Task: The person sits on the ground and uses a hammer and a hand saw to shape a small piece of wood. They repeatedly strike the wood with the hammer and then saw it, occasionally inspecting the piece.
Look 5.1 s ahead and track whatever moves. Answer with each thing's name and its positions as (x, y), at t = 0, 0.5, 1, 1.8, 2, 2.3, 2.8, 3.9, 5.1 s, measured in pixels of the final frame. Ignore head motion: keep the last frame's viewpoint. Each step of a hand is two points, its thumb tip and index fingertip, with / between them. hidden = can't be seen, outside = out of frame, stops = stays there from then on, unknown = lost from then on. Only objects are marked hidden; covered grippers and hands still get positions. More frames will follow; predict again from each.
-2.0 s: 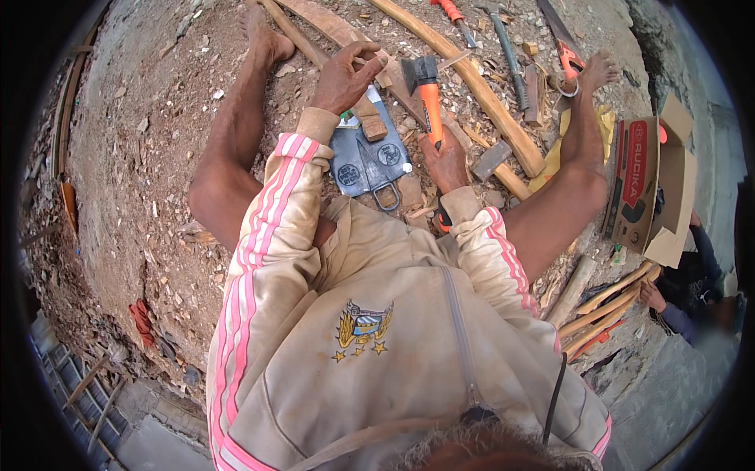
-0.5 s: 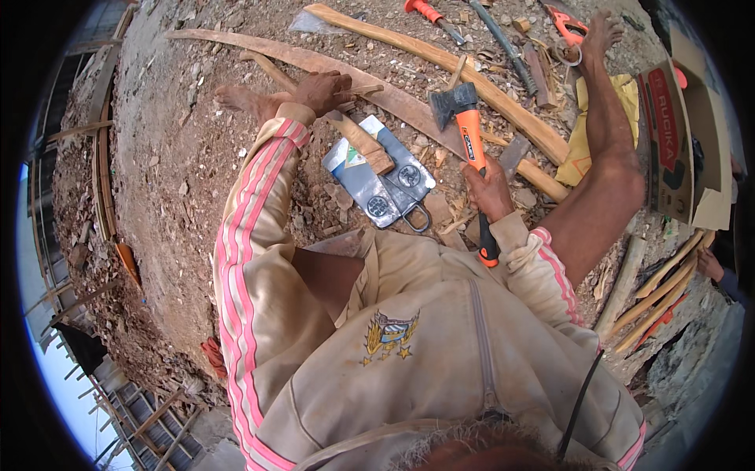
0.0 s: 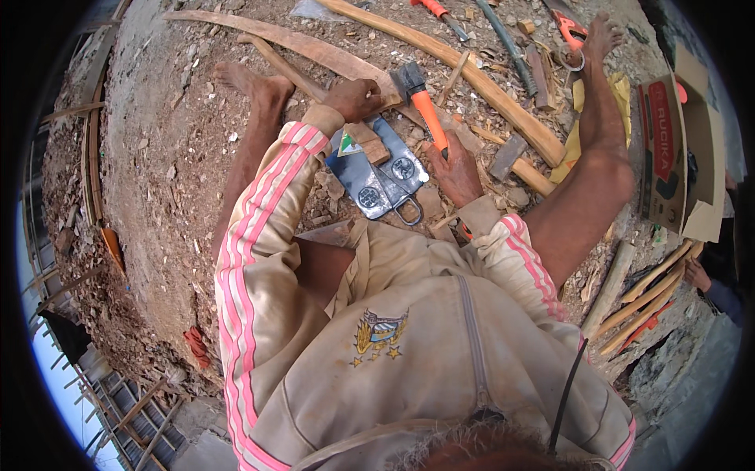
orange-handled hatchet: (431, 120) (437, 115) (435, 111) (449, 104) (473, 87) (439, 104) (436, 113) (439, 116) (445, 118)
small flat wooden wedge: (380, 102) (388, 83) (394, 85) (395, 86) (396, 86) (393, 80) (397, 91) (376, 102) (359, 51)
left hand: (381, 100)/(371, 96) (390, 87)/(379, 72) (396, 87)/(387, 75) (395, 86)/(387, 75) (394, 85)/(385, 75) (394, 83)/(386, 73) (400, 84)/(389, 74) (348, 108)/(345, 98) (359, 59)/(359, 46)
right hand: (428, 146)/(441, 137) (436, 139)/(447, 133) (430, 134)/(445, 128) (439, 119)/(446, 122) (442, 103)/(454, 100) (431, 125)/(439, 118) (432, 130)/(442, 124) (431, 140)/(441, 135) (436, 138)/(444, 133)

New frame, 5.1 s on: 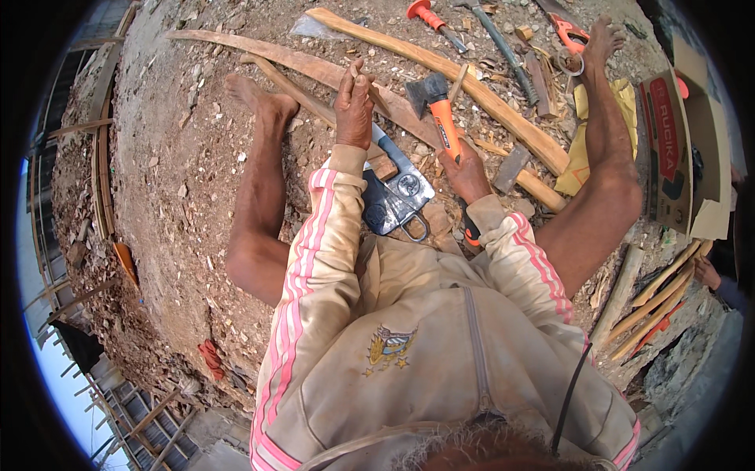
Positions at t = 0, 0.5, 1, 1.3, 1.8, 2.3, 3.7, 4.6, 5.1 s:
orange-handled hatchet: (447, 132) (444, 130) (441, 127) (437, 128) (419, 128) (420, 127) (417, 127) (439, 112) (441, 102)
small flat wooden wedge: (357, 71) (351, 94) (378, 103) (383, 107) (377, 109) (383, 109) stops
left hand: (358, 79)/(358, 65) (365, 103)/(354, 87) (374, 103)/(369, 91) (381, 109)/(374, 94) (356, 102)/(369, 102) (367, 105)/(381, 116) (375, 107)/(378, 116) stops
right hand: (439, 153)/(447, 147) (437, 152)/(447, 147) (437, 151)/(448, 142) (432, 153)/(442, 138) (414, 152)/(427, 140) (414, 145)/(425, 132) (417, 146)/(428, 137) (416, 129)/(428, 114) (421, 120)/(433, 114)

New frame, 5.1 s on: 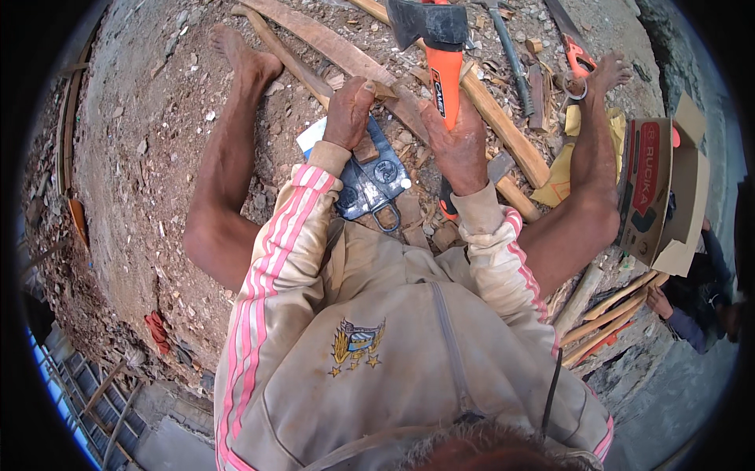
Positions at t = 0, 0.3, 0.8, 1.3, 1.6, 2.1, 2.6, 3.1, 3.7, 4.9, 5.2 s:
orange-handled hatchet: (446, 94) (424, 109) (426, 106) (421, 127) (447, 133) (427, 126) (424, 120) (429, 112) (437, 108) (431, 111) (448, 103)
small flat wooden wedge: (380, 91) (379, 90) (378, 90) (382, 88) (385, 88) (380, 87) (378, 88) (380, 91) (382, 88) (360, 78) (380, 77)
left hand: (370, 84)/(368, 96) (363, 84)/(365, 95) (362, 82)/(372, 92) (377, 84)/(377, 93) (376, 83)/(378, 92) (374, 80)/(376, 92) (372, 84)/(375, 95) (371, 80)/(373, 93) (372, 86)/(374, 94) (369, 70)/(369, 64) (372, 81)/(365, 69)
right hand: (422, 108)/(433, 105) (414, 127)/(424, 122) (414, 127)/(422, 120) (414, 144)/(421, 133) (424, 138)/(433, 130) (414, 144)/(422, 133) (413, 142)/(421, 133) (414, 132)/(423, 120) (412, 127)/(423, 114) (418, 130)/(427, 123) (424, 117)/(433, 104)

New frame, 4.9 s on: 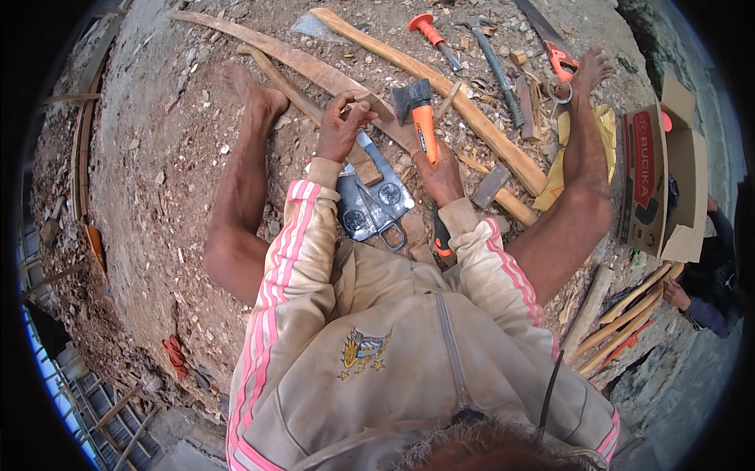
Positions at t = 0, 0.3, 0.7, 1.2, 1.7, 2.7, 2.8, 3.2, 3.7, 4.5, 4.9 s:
small flat wooden wedge: (357, 108) (375, 106) (375, 106) (374, 106) (367, 107) (346, 102) (353, 98) (368, 103) (373, 112) stops
right hand: (415, 152)/(423, 145) (414, 138)/(423, 126) (410, 138)/(419, 125) (406, 146)/(415, 132) (409, 150)/(416, 140) (416, 154)/(421, 145) stops

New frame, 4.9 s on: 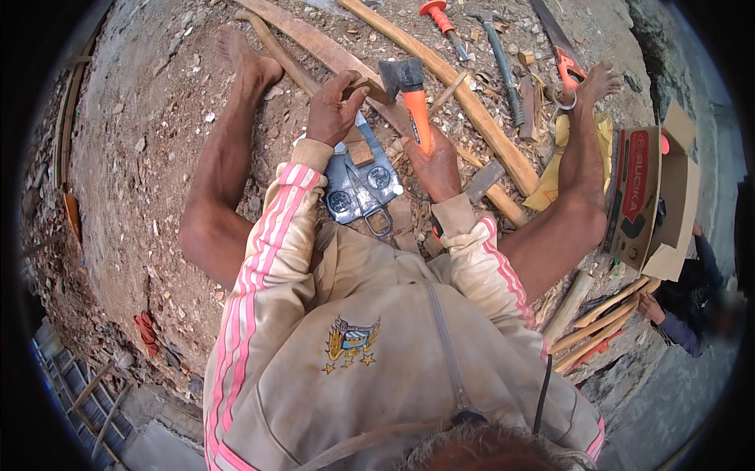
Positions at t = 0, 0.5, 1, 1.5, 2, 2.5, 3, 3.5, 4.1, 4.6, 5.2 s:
orange-handled hatchet: (420, 122) (440, 123) (432, 116) (424, 123) (431, 122) (420, 122) (423, 121) (416, 114) (425, 115) (436, 148) (440, 152)
small flat wooden wedge: (372, 89) (370, 90) (368, 90) (369, 86) (352, 107) (363, 121) (372, 96) (387, 93) (385, 95) (332, 91) (323, 114)
left hand: (367, 90)/(360, 80) (361, 89)/(355, 80) (363, 91)/(356, 79) (363, 88)/(357, 77) (346, 77)/(355, 77) (363, 94)/(378, 102) (361, 100)/(358, 92) (392, 95)/(367, 83) (388, 94)/(367, 81) (321, 87)/(336, 97) (314, 111)/(337, 116)
right hand: (408, 142)/(414, 129) (420, 139)/(427, 129) (411, 128)/(417, 120) (413, 143)/(419, 131) (416, 142)/(422, 135) (412, 141)/(419, 131) (413, 140)/(421, 127) (410, 134)/(420, 125) (412, 134)/(422, 124) (419, 152)/(425, 156) (425, 160)/(430, 159)

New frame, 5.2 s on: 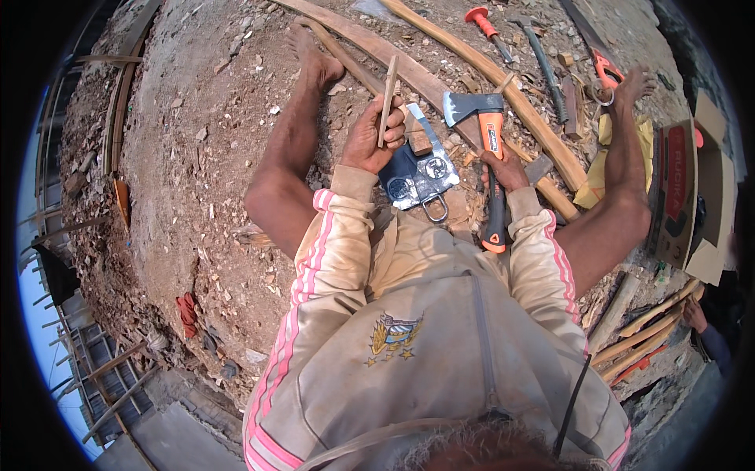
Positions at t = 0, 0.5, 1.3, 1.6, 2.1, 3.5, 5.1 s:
orange-handled hatchet: (493, 147) (495, 121) (485, 116) (490, 119) (488, 124) (524, 132) (566, 112)
small flat wooden wedge: (387, 101) (433, 95) (446, 90) (441, 89) (435, 89) (445, 79) (449, 98)
left hand: (379, 98)/(399, 104) (427, 101)/(419, 94) (443, 92)/(440, 84) (438, 89)/(435, 81) (434, 86)/(428, 78) (449, 88)/(452, 88) (440, 106)/(429, 95)
right hand: (479, 153)/(484, 154) (486, 138)/(495, 125) (476, 132)/(487, 124) (480, 132)/(489, 127) (480, 135)/(489, 129) (508, 134)/(512, 133) (553, 107)/(563, 118)

